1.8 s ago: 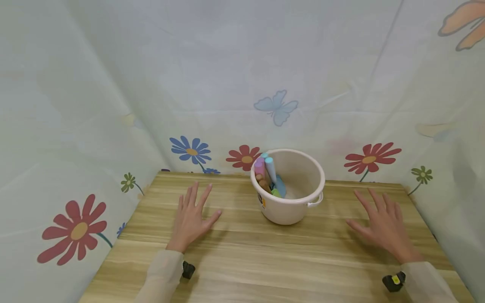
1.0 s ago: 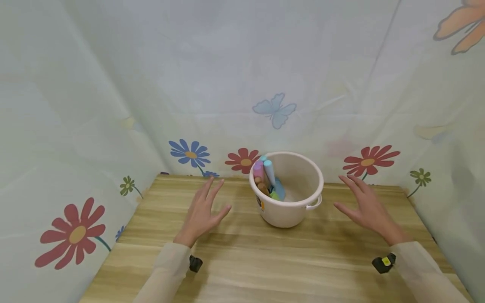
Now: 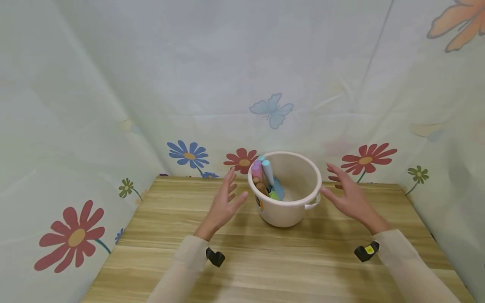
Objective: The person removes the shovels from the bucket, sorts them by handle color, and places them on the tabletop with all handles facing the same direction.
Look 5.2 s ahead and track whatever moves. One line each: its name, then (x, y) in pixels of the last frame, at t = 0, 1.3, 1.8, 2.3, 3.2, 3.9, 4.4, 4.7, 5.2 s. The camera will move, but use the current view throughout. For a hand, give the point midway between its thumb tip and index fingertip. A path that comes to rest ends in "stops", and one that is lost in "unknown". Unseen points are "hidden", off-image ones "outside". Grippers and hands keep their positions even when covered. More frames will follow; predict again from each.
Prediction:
cream plastic bucket: (284, 189) (285, 189) (285, 189) (284, 190) (283, 189) (278, 190) (271, 189) (264, 189) (249, 190)
light blue shovel with a wide blade: (272, 180) (272, 180) (272, 180) (272, 180) (271, 180) (266, 182) (259, 182) (253, 182) (237, 183)
light blue shovel with a narrow blade: (262, 159) (262, 159) (262, 159) (262, 159) (260, 159) (255, 160) (247, 162) (240, 162) (223, 165)
left hand: (237, 179) (252, 182) (252, 182) (253, 182) (251, 182) (247, 184) (241, 185) (234, 186) (220, 188)
right hand: (317, 176) (308, 178) (309, 178) (309, 178) (308, 178) (303, 177) (296, 176) (289, 175) (272, 172)

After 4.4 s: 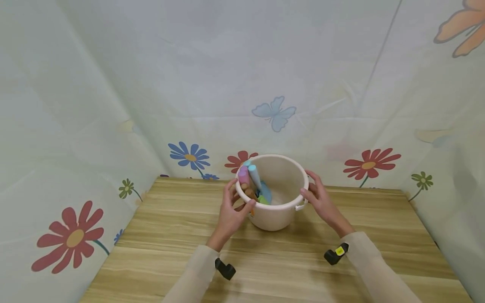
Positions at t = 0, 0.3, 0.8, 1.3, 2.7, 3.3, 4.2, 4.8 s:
cream plastic bucket: (272, 193) (265, 193) (250, 193) (234, 192) (201, 191) stops
light blue shovel with a wide blade: (260, 185) (254, 185) (238, 186) (223, 187) (190, 187) stops
light blue shovel with a narrow blade: (248, 164) (241, 165) (224, 167) (208, 169) (173, 171) stops
left hand: (241, 188) (235, 189) (220, 191) (206, 194) (170, 194) stops
right hand: (298, 179) (290, 178) (273, 175) (258, 172) (223, 168) (220, 168) (223, 167) (224, 165)

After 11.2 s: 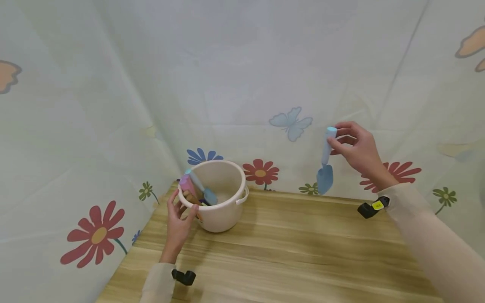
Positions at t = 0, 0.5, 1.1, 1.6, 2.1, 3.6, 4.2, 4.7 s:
light blue shovel with a wide blade: (327, 162) (362, 183) (387, 206) (398, 226) (398, 235) (399, 239) (400, 240) (400, 247)
right hand: (323, 135) (360, 156) (380, 177) (385, 191) (382, 202) (378, 208) (378, 208) (378, 202)

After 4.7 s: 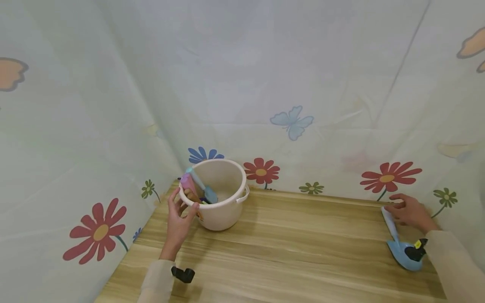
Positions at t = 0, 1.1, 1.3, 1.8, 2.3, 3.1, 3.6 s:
right hand: (379, 202) (336, 186) (329, 182) (313, 175) (301, 172) (281, 166) (263, 158)

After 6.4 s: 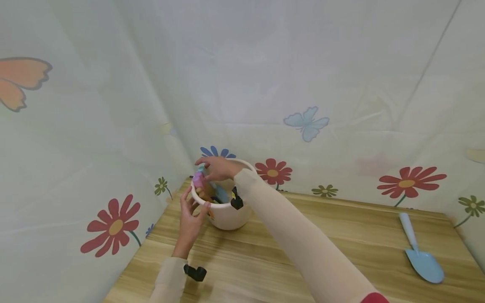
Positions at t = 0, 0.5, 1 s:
right hand: (196, 172) (200, 173) (206, 169)

